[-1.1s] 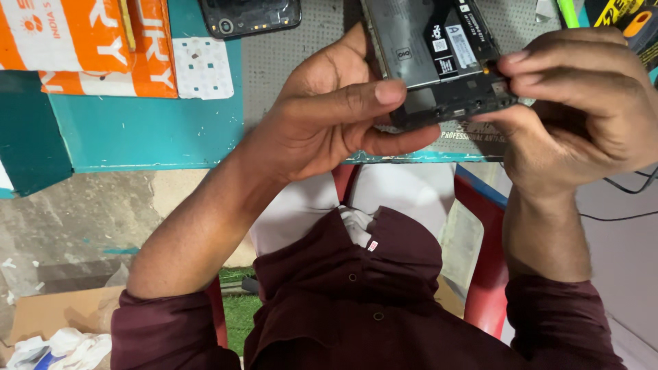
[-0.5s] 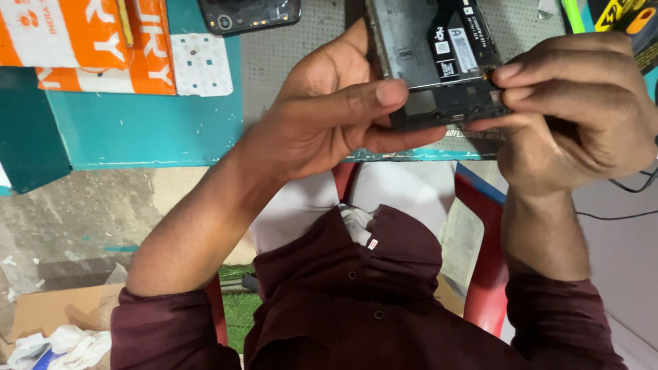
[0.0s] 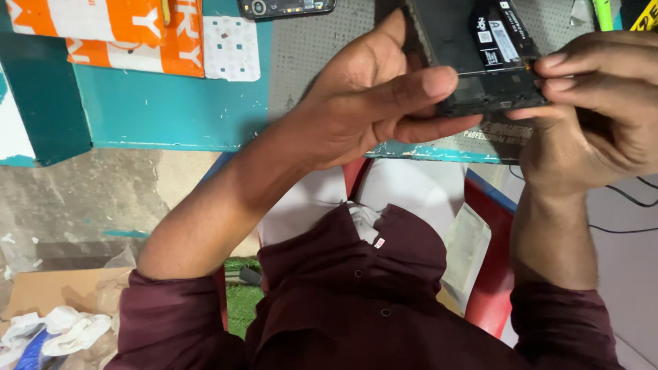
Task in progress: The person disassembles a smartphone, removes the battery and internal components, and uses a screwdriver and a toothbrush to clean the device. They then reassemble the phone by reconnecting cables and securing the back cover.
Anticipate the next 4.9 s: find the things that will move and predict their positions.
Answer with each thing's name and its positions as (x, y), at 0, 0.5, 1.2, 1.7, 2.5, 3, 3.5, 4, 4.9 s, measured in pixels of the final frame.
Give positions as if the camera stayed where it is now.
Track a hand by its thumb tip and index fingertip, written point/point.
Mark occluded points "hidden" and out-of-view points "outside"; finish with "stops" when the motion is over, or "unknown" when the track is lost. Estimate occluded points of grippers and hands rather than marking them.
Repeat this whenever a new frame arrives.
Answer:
opened smartphone body with exposed internals: (471, 36) (473, 38) (475, 39) (528, 64) (527, 32) (521, 11) outside outside outside
black phone back cover: (286, 6) (286, 6) (286, 6) (286, 6) (286, 6) (286, 6) outside outside (438, 62)
left hand: (441, 82)/(457, 18) (443, 88)/(459, 17) (439, 125)/(456, 33) (441, 105)/(442, 77) (468, 120)/(447, 83) (463, 74)/(459, 10) (249, 9)/(244, 8) outside (434, 163)/(475, 34)
right hand: (504, 95)/(555, 87) (490, 109)/(545, 97) (440, 150)/(454, 159) (484, 144)/(582, 93) (508, 94)/(531, 77) (541, 76)/(548, 42) (523, 28)/outside outside (487, 83)/(514, 50)

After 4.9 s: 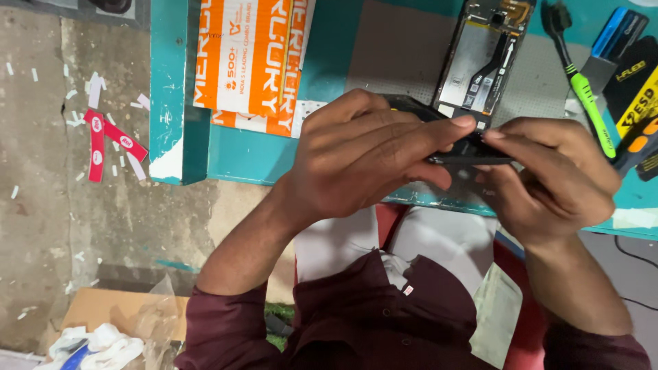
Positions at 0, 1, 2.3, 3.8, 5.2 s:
black phone back cover: (452, 139) (474, 129) (481, 140) (420, 189) (378, 138)
orange and black screwdriver: (636, 145) (636, 145) (636, 145) (610, 172) (623, 130)
left hand: (450, 190)/(465, 124) (441, 114)/(441, 131) (451, 116)/(469, 150) (445, 172)/(449, 165) (378, 144)/(379, 120)
right hand: (485, 152)/(498, 133) (550, 156)/(527, 187) (546, 158)/(558, 148) (645, 133)/outside outside

